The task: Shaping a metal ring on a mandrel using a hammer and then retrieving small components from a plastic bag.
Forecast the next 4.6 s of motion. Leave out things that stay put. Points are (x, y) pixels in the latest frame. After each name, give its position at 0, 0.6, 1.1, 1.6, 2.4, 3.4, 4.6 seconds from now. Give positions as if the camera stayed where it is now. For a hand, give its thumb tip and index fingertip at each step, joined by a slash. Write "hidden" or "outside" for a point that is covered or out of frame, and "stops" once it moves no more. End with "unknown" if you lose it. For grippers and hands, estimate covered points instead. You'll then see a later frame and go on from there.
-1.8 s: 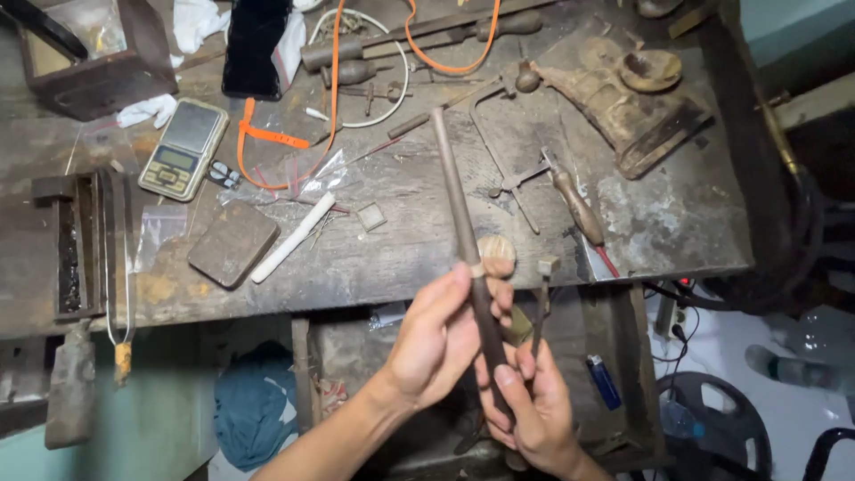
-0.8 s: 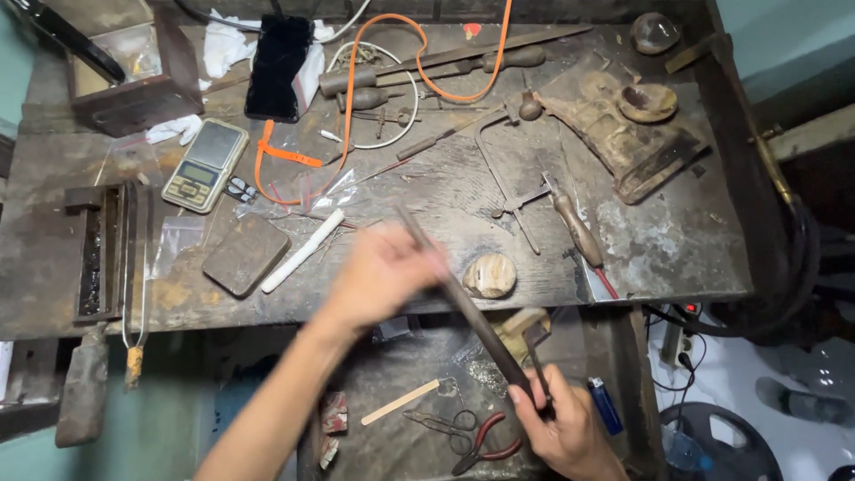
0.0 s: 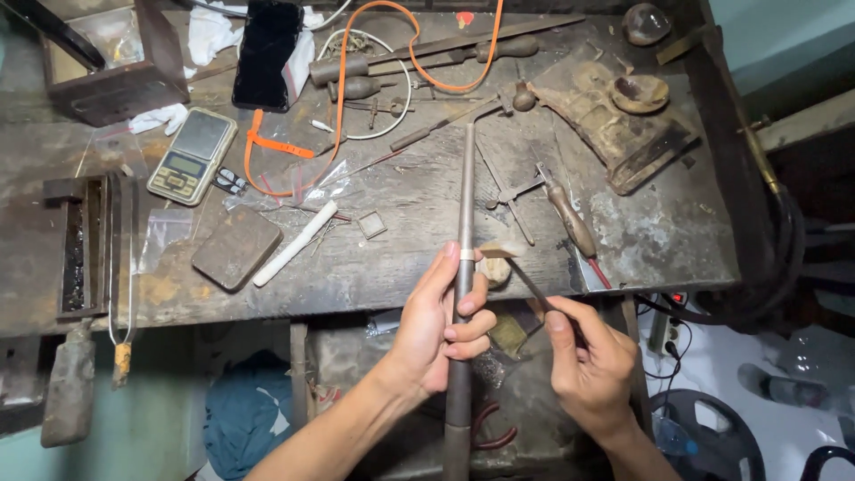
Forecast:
tapered steel ring mandrel: (462, 305) (459, 305) (455, 309) (452, 312) (450, 322) (443, 319) (439, 309)
silver metal ring: (466, 254) (461, 255) (458, 254) (455, 253) (453, 257) (447, 258) (437, 249)
small jeweler's hammer: (530, 287) (511, 287) (512, 285) (508, 286) (508, 288) (544, 290) (492, 342)
left hand: (458, 245)/(473, 260) (457, 247)/(454, 271) (448, 245)/(454, 295) (447, 244)/(447, 306) (449, 251)/(469, 263) (434, 249)/(463, 261) (425, 242)/(458, 254)
right hand: (557, 319)/(549, 303) (538, 312)/(534, 299) (535, 311)/(532, 299) (529, 312)/(526, 301) (530, 314)/(523, 303) (543, 321)/(535, 310) (435, 454)/(484, 414)

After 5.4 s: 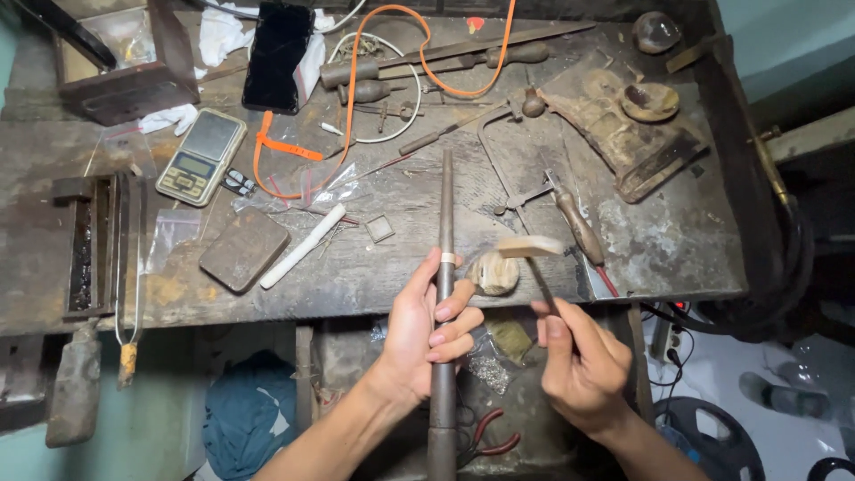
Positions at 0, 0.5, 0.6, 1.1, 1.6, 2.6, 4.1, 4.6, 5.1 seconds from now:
small jeweler's hammer: (541, 281) (544, 280) (496, 289) (498, 288) (498, 290) (506, 349) (548, 287) (545, 289) (527, 290)
left hand: (438, 251)/(456, 266) (439, 249)/(448, 267) (441, 250)/(434, 283) (441, 252)/(437, 281) (442, 251)/(442, 278) (420, 247)/(451, 260) (439, 253)/(463, 266) stops
right hand: (556, 318)/(553, 301) (560, 316)/(557, 301) (527, 316)/(517, 305) (526, 319)/(520, 301) (525, 321)/(517, 301) (505, 383)/(498, 402) (567, 318)/(564, 303) (561, 318)/(562, 301) (546, 325)/(547, 308)

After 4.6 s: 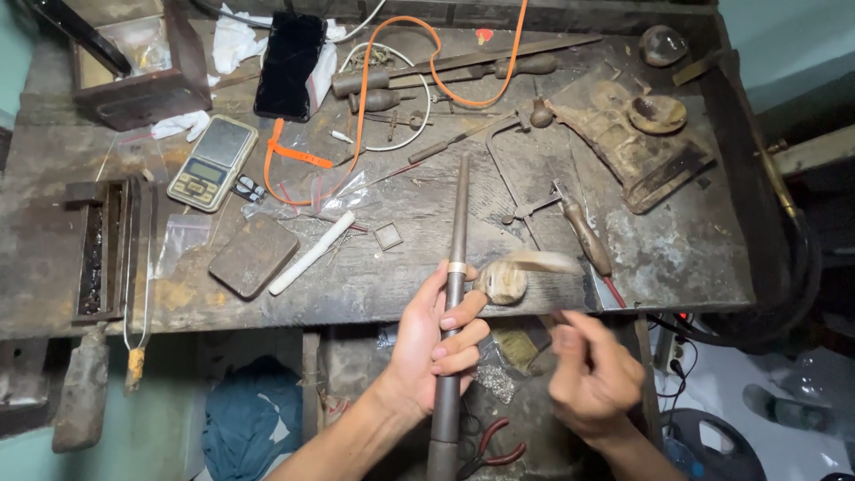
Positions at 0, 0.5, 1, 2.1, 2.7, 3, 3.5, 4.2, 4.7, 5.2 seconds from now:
tapered steel ring mandrel: (450, 323) (452, 325) (452, 326) (456, 326) (456, 326) (458, 324) (503, 307) (647, 309) (737, 198) (711, 246)
silver metal ring: (457, 267) (456, 267) (455, 268) (458, 267) (458, 270) (458, 270) (491, 294) (389, 242) (446, 259) (443, 256)
small jeweler's hammer: (553, 297) (536, 297) (529, 302) (519, 300) (534, 299) (551, 292) (560, 352) (703, 368) (715, 285) (726, 201)
left hand: (449, 263)/(472, 276) (449, 265)/(472, 275) (456, 267)/(471, 275) (448, 263)/(473, 279) (450, 263)/(461, 286) (451, 264)/(461, 285) (500, 295)/(523, 293) (411, 251)/(402, 217) (462, 273)/(453, 248) (452, 271)/(446, 245)
right hand: (569, 327)/(571, 310) (554, 333)/(555, 316) (549, 329)/(545, 318) (537, 328)/(532, 312) (555, 326)/(552, 312) (567, 329)/(567, 314) (516, 401)/(540, 407) (636, 369)/(660, 392) (726, 269)/(768, 283) (727, 235)/(725, 249)

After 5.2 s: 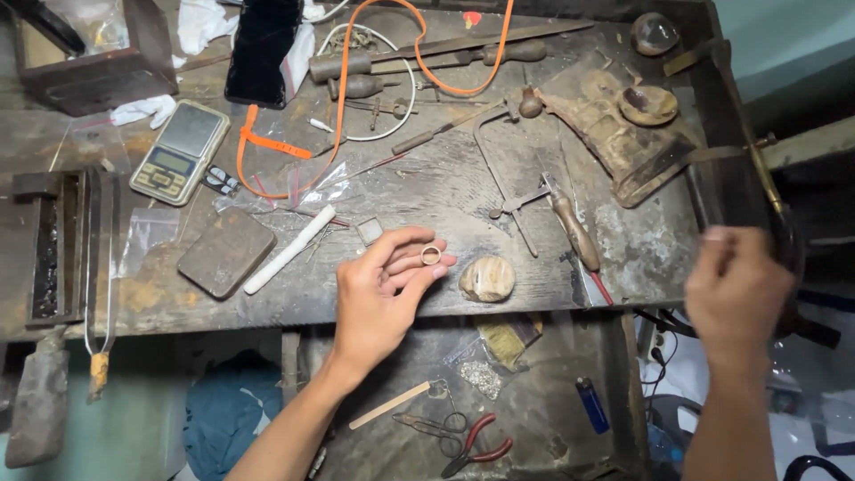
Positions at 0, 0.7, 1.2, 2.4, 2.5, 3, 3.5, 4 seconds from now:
silver metal ring: (430, 254) (445, 265) (474, 296) (487, 319) (437, 271) (470, 274) (487, 289) (484, 290)
small jeweler's hammer: (717, 196) (578, 218) stops
left hand: (440, 270)/(433, 243) (452, 276)/(447, 250) (482, 303)/(482, 286) (486, 325)/(486, 321) (444, 279)/(441, 266) (464, 282)/(468, 265) (481, 297)/(484, 279) (481, 301)/(476, 261)
right hand: (717, 231)/(714, 244) (596, 235)/(603, 226) (538, 359)/(499, 269) (640, 293)/(509, 242) (674, 295)/(537, 243) (488, 300)/(496, 277) (492, 298)/(497, 286) (491, 294)/(489, 293)

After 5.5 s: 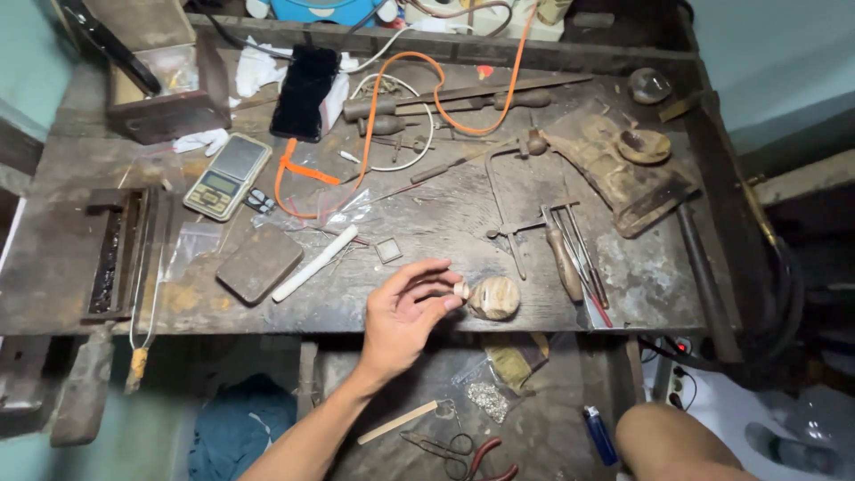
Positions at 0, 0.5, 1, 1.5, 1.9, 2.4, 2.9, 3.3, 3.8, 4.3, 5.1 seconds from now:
silver metal ring: (461, 290) (464, 293) (462, 282) (468, 290) (482, 291) (490, 287) (482, 289) (478, 292) (465, 286) (458, 287) (447, 276)
left hand: (457, 299)/(447, 261) (460, 300)/(451, 263) (456, 296)/(448, 262) (464, 301)/(454, 266) (474, 304)/(465, 268) (475, 297)/(465, 265) (483, 298)/(471, 266) (477, 303)/(465, 270) (470, 298)/(458, 265) (463, 298)/(449, 263) (447, 282)/(434, 279)

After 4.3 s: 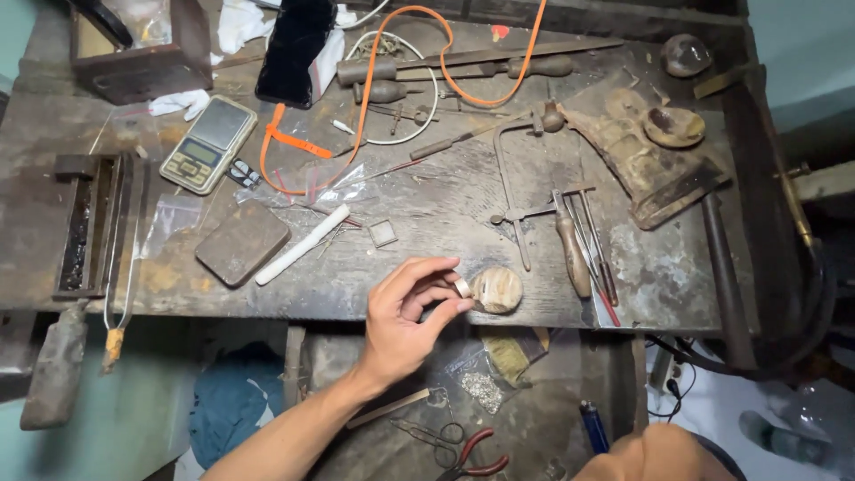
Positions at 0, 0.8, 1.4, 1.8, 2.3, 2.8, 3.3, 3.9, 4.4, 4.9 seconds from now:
silver metal ring: (462, 287) (451, 271) (456, 268) (475, 270) hidden hidden hidden hidden hidden hidden
small clear zip bag with components: (334, 183) (334, 183) (472, 218) (488, 265) (493, 278) (489, 265) (481, 266) (475, 267) stops
left hand: (467, 299)/(454, 260) (450, 279)/(436, 274) (457, 280)/(450, 252) (472, 280)/(476, 258) (468, 275)/(475, 254) (476, 284)/(476, 265) (476, 279)/(478, 266) (476, 282)/(476, 272) (468, 280)/(472, 270) (467, 281)/(471, 271)

